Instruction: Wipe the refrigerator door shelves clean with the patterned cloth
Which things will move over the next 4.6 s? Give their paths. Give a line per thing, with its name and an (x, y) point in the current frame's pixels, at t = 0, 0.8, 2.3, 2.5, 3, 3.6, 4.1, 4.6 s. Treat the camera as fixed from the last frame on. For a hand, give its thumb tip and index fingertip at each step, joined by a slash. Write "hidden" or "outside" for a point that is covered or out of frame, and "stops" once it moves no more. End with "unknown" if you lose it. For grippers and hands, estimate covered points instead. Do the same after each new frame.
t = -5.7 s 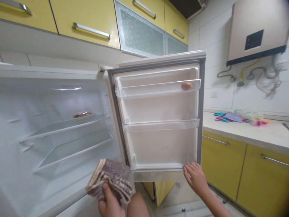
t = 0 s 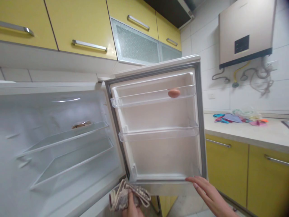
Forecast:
brown patterned cloth: (128, 196) (161, 186) (147, 165) (155, 160) (156, 180) (192, 187) (152, 181) (154, 162)
left hand: (137, 185)/(133, 180) (163, 196)/(160, 182) (148, 160)/(148, 155) (151, 163)/(153, 157) (152, 187)/(154, 179) (189, 192)/(192, 186) (151, 186)/(152, 182) (146, 163)/(150, 157)
right hand: (193, 185)/(186, 180) (197, 184)/(190, 176) (208, 193)/(201, 178) (208, 193)/(201, 178) (208, 195)/(201, 179) (208, 200)/(198, 186) (208, 199)/(199, 184) (205, 194)/(198, 179)

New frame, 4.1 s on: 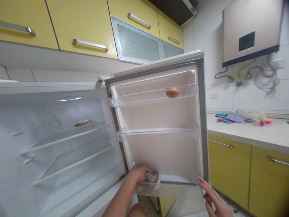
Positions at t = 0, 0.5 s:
brown patterned cloth: (151, 180) (154, 161)
left hand: (150, 185)/(151, 181) (145, 162)/(149, 157)
right hand: (207, 200)/(198, 184) (204, 194)/(198, 180)

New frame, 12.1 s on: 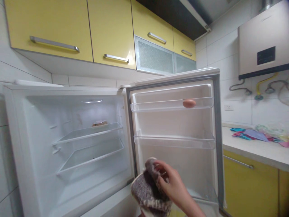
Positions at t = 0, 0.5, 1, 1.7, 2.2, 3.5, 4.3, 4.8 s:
brown patterned cloth: (150, 190) (146, 164) (143, 144) (137, 144) (205, 154) (206, 145) (198, 144) (205, 142)
right hand: (164, 177)/(157, 164) (196, 159)/(191, 147) (210, 145)/(205, 139) (215, 153)/(207, 142) (228, 152)/(216, 138) (231, 145)/(227, 131) (191, 150)/(191, 133) (201, 139)/(195, 133)

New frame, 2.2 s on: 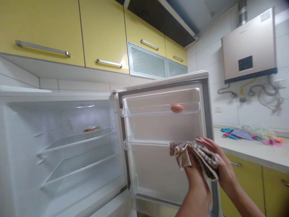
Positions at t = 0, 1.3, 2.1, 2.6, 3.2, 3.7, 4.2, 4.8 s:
brown patterned cloth: (194, 157) (195, 148) (188, 147) (194, 145) (147, 147) (178, 146) (183, 146) (144, 136)
left hand: (189, 149)/(191, 146) (199, 157)/(205, 146) (160, 143)/(159, 134) (135, 144)/(137, 141) (131, 146)/(135, 136) (134, 144)/(136, 142) stops
right hand: (213, 154)/(203, 140) (217, 146)/(213, 133) (182, 153)/(181, 136) (191, 142)/(185, 136) (137, 154)/(139, 141) (170, 150)/(170, 141) (171, 143)/(174, 138) (137, 137)/(137, 134)

